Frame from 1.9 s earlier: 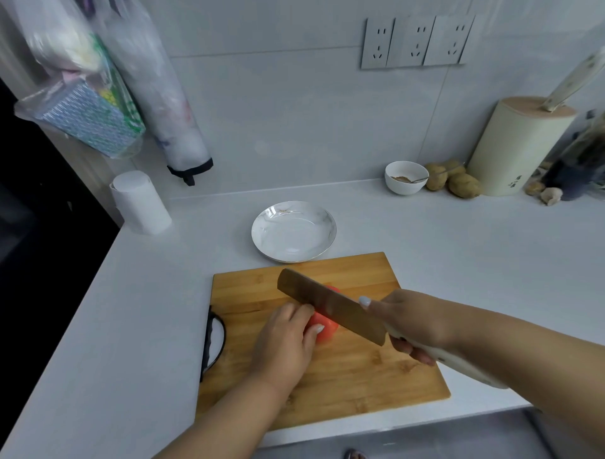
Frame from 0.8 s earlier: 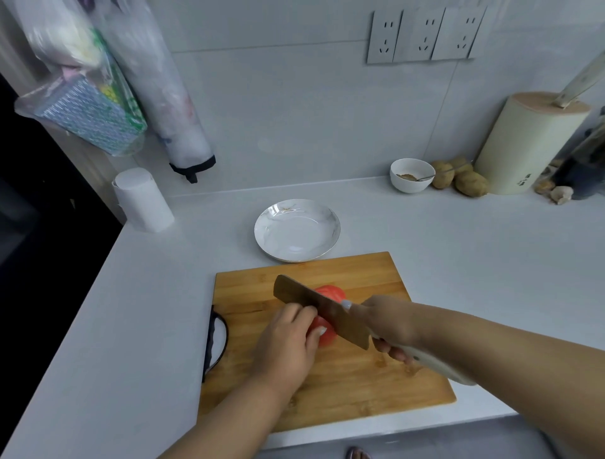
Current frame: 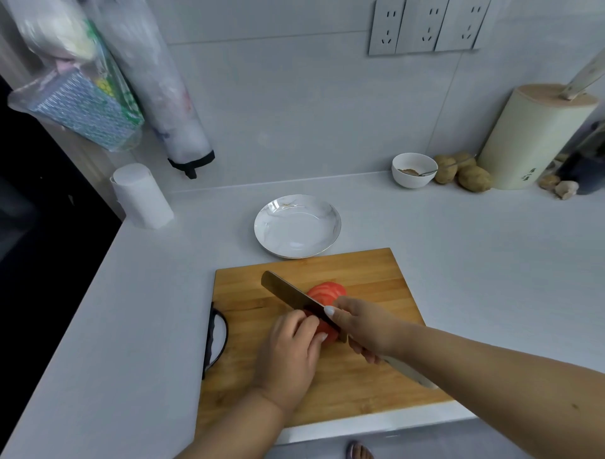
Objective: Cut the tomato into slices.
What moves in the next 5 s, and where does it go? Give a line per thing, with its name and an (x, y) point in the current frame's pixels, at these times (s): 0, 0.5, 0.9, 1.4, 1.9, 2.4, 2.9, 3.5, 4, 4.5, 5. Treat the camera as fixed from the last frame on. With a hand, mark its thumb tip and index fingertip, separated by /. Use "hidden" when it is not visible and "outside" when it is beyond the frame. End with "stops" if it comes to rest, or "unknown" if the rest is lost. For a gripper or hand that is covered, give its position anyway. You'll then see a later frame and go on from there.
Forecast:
kitchen knife with white handle: (323, 313) (324, 314) (324, 312) (359, 320) (355, 323) (347, 322) (316, 310) (314, 311) (336, 328) (349, 312) (355, 321)
red tomato: (325, 307) (324, 307) (324, 306) (326, 317) (328, 321) (328, 300) (324, 299) (327, 299) (326, 306) (322, 320) (326, 322)
left hand: (323, 336)/(319, 323) (315, 326)/(316, 321) (315, 325)/(316, 321) (315, 323)/(318, 319) (312, 325)/(318, 317) (313, 323)/(318, 317) (312, 325)/(318, 318) (322, 340)/(328, 335) (309, 318)/(309, 320) (308, 322)/(311, 317) (312, 320)/(315, 317)
right hand: (322, 305)/(330, 323) (324, 305)/(323, 310) (325, 300)/(331, 317) (358, 295)/(391, 332) (349, 299)/(382, 339) (343, 299)/(373, 337) (319, 297)/(335, 328) (316, 299)/(333, 324) (329, 310)/(347, 334) (348, 291)/(364, 318) (352, 297)/(376, 324)

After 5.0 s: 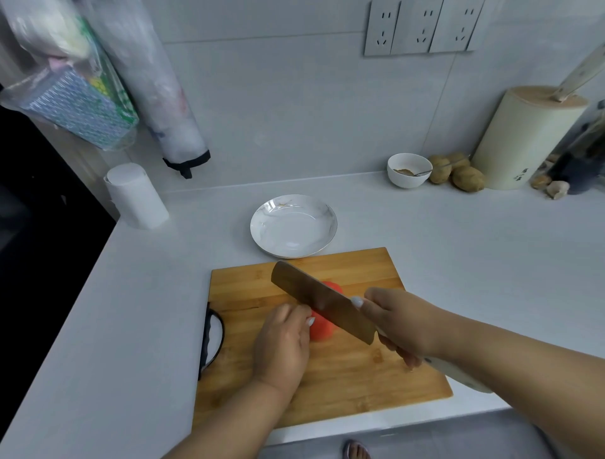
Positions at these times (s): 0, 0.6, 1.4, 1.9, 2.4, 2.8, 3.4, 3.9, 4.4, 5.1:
kitchen knife with white handle: (352, 319) (351, 322) (331, 316) (322, 318) (333, 335) (321, 319) (320, 321) (347, 321) (347, 336) (341, 331)
red tomato: (323, 321) (324, 321) (325, 299) (323, 298) (321, 303) (324, 302) (321, 305) (318, 319) (325, 303) (325, 302)
left hand: (309, 319)/(312, 316) (309, 322)/(313, 316) (304, 322)/(310, 315) (303, 329)/(309, 319) (302, 326)/(309, 318) (310, 328)/(313, 324) (302, 337)/(308, 327) (306, 334)/(308, 327) stops
right hand: (349, 296)/(373, 322) (346, 297)/(369, 324) (326, 293)/(346, 320) (319, 298)/(335, 326) (327, 314)/(341, 338) (322, 307)/(332, 333) (320, 308)/(329, 321) (343, 295)/(366, 331) (342, 311)/(361, 345) (333, 311)/(351, 336)

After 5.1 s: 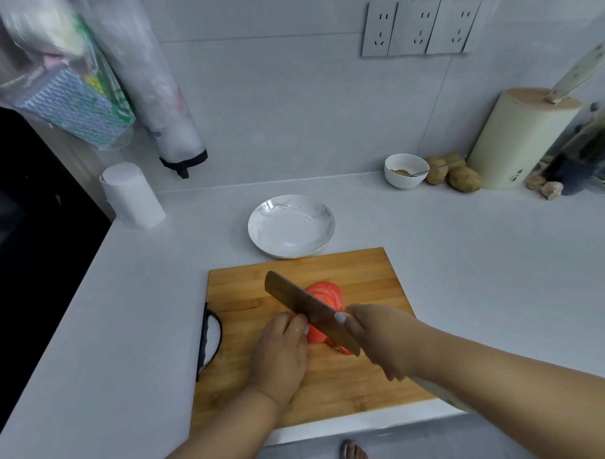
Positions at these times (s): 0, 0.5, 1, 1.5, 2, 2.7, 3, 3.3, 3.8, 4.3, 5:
kitchen knife with white handle: (339, 331) (338, 335) (330, 334) (308, 320) (307, 321) (338, 331) (341, 339) (339, 339) (330, 334) (328, 335) (308, 324)
left hand: (303, 331)/(307, 324) (305, 329)/(308, 322) (303, 330)/(307, 325) (309, 347)/(315, 335) (305, 342)/(308, 332) (305, 335)/(307, 330) (305, 341)/(308, 330) (306, 343)/(306, 331) (303, 334)/(304, 330) (303, 335)/(304, 329) (305, 339)/(306, 333)
right hand: (332, 311)/(349, 336) (329, 315)/(345, 336) (323, 315)/(335, 335) (311, 307)/(321, 335) (309, 307)/(319, 336) (336, 306)/(352, 342) (339, 313)/(358, 348) (336, 314)/(360, 351) (323, 311)/(343, 343) (319, 312)/(336, 339) (312, 309)/(322, 343)

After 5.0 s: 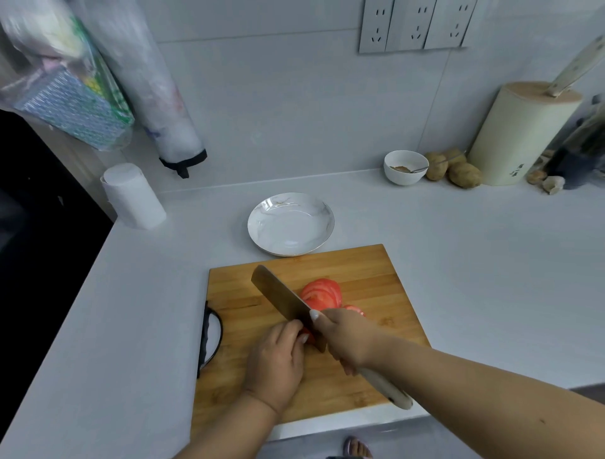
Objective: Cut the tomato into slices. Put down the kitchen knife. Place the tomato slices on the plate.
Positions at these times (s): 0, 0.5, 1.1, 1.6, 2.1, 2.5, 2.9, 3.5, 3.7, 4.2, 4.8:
kitchen knife with white handle: (306, 320) (340, 297) (400, 289) (389, 287) (376, 282) stops
tomato end slice: hidden hidden (311, 327) (311, 327) (310, 319) (305, 324) (279, 263) (281, 225) stops
round tomato slice: (352, 312) (352, 312) (352, 312) (352, 312) (353, 328) (347, 329) (324, 247) (305, 218) (305, 222) stops
small piece of tomato pulp: hidden hidden hidden hidden hidden hidden hidden (296, 261) (296, 261) (296, 261) (289, 238)
left hand: (304, 336)/(306, 330) (307, 327)/(302, 319) (299, 315)/(299, 311) (298, 312)/(300, 307) (318, 330)/(300, 293) (319, 337)/(305, 322) (289, 263)/(280, 263) (275, 220)/(269, 226) (278, 219)/(264, 220) (298, 259)/(283, 259) (300, 236)/(293, 238)
right hand: (311, 306)/(321, 340) (347, 300)/(342, 315) (399, 302)/(399, 310) (373, 308)/(382, 299) (348, 326)/(348, 304) (338, 331)/(344, 319) (322, 247)/(332, 242) (311, 217)/(314, 218) (315, 216)/(318, 221) (314, 262)/(311, 263) (312, 253)/(312, 259)

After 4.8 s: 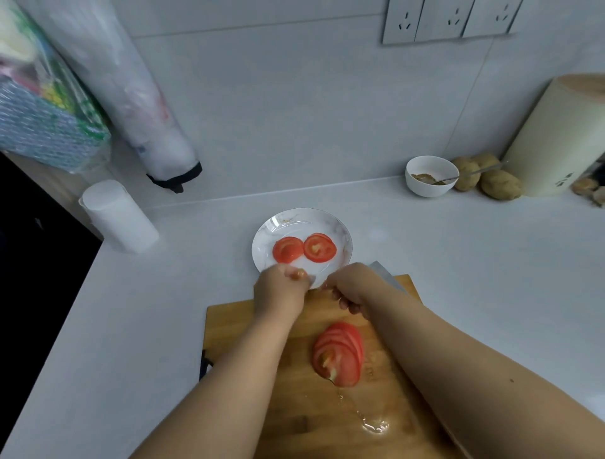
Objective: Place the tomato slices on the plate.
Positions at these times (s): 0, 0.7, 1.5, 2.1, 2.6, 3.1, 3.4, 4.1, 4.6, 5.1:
red tomato: (338, 354) (339, 354) (330, 347) (343, 343) (343, 343) (343, 343) (343, 343) (345, 342) (337, 343) (303, 273)
tomato slice with pale core: hidden hidden hidden (319, 325) (312, 292) (296, 254) (296, 259) stops
round tomato slice: hidden hidden hidden (350, 334) (341, 307) (322, 264) (324, 262) (326, 269) stops
left hand: (313, 272)/(304, 274) (335, 358)/(331, 320) (324, 349)/(322, 341) (313, 321)/(313, 318) (305, 291)/(308, 288) (290, 256)/(282, 265) (299, 258)/(287, 265) (354, 357)/(340, 325) (330, 331)/(328, 326) (292, 264)/(292, 261)
right hand: (327, 291)/(327, 298) (347, 343)/(351, 327) (328, 341)/(337, 338) (332, 344)/(334, 320) (334, 304)/(332, 299) (318, 247)/(320, 247) (329, 249)/(330, 242) (348, 336)/(354, 331) (339, 334)/(341, 329) (314, 260)/(319, 260)

